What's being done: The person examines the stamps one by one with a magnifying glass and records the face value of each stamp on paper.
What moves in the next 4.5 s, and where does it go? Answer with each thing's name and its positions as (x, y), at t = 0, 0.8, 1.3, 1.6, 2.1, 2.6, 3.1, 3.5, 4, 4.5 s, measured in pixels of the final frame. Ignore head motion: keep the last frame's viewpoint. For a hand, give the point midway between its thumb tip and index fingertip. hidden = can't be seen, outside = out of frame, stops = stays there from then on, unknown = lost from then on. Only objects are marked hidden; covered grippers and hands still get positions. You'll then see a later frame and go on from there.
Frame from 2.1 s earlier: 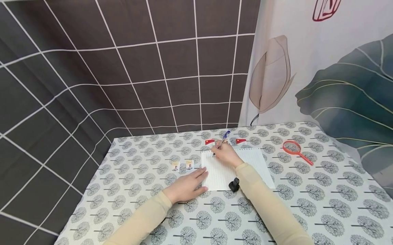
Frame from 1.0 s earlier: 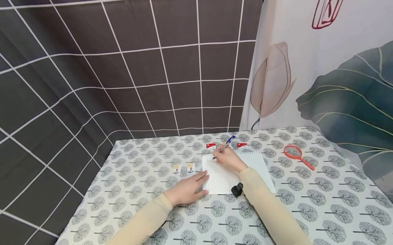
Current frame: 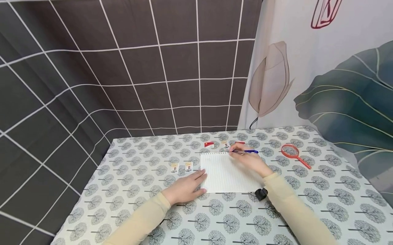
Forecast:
blue and clear ballpoint pen: (243, 152) (273, 155) (277, 162) (275, 165) (275, 170) (273, 174) (268, 179) (272, 177) stops
right hand: (232, 154) (260, 152) (267, 157) (268, 159) (269, 163) (269, 167) stops

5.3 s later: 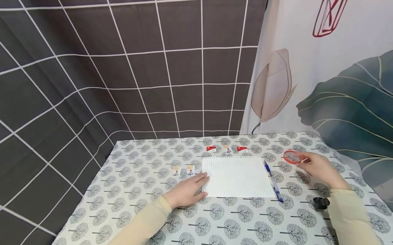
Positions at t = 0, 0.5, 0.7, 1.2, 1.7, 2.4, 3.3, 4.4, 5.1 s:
red magnifying glass: (298, 161) (298, 161) (298, 162) (298, 162) (298, 163) hidden (293, 157) (246, 145) (213, 151)
left hand: (210, 186) (208, 183) (205, 180) (192, 173) stops
right hand: (300, 161) (312, 167) (310, 168) (308, 171) (308, 172) unknown

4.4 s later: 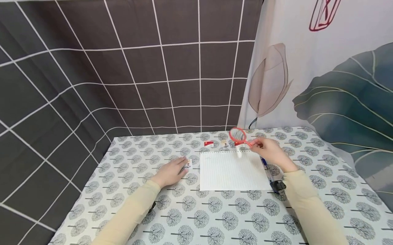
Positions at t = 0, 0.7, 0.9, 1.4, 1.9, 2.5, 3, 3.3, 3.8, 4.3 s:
red magnifying glass: (244, 140) (211, 146) (206, 149) (201, 155) (199, 160) (198, 166) (197, 169) stops
right hand: (254, 148) (221, 153) (216, 156) (213, 161) (210, 165) (208, 171) (208, 174) stops

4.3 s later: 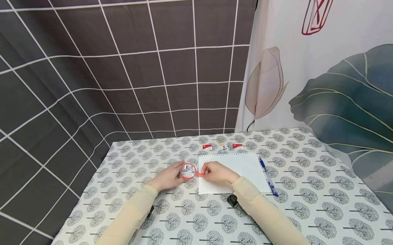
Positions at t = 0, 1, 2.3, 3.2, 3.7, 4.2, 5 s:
red magnifying glass: (196, 173) (196, 170) (217, 156) (243, 150) (256, 150) (271, 146) (289, 150)
right hand: (206, 178) (206, 175) (228, 163) (253, 157) (265, 157) (280, 154) (298, 160)

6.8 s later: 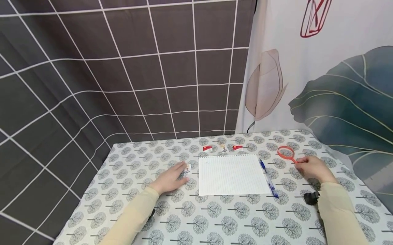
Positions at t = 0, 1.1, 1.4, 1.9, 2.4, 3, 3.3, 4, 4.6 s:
blue and clear ballpoint pen: (268, 178) (268, 178) (268, 178) (268, 179) (270, 180) (258, 177) (256, 176) (252, 176) (246, 173)
left hand: (190, 172) (202, 179) (207, 181) (209, 181) unknown

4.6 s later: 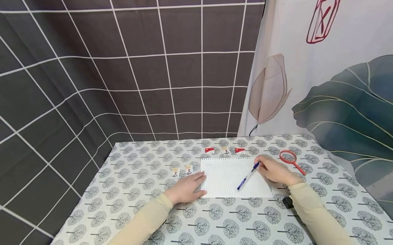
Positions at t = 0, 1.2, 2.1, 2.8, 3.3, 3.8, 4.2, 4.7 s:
blue and clear ballpoint pen: (249, 176) (249, 173) (256, 150) (262, 147) (253, 151) (239, 153) (232, 152) (227, 154)
right hand: (260, 167) (257, 162) (259, 153) (250, 153) (243, 156) (231, 158) (225, 159) (221, 160)

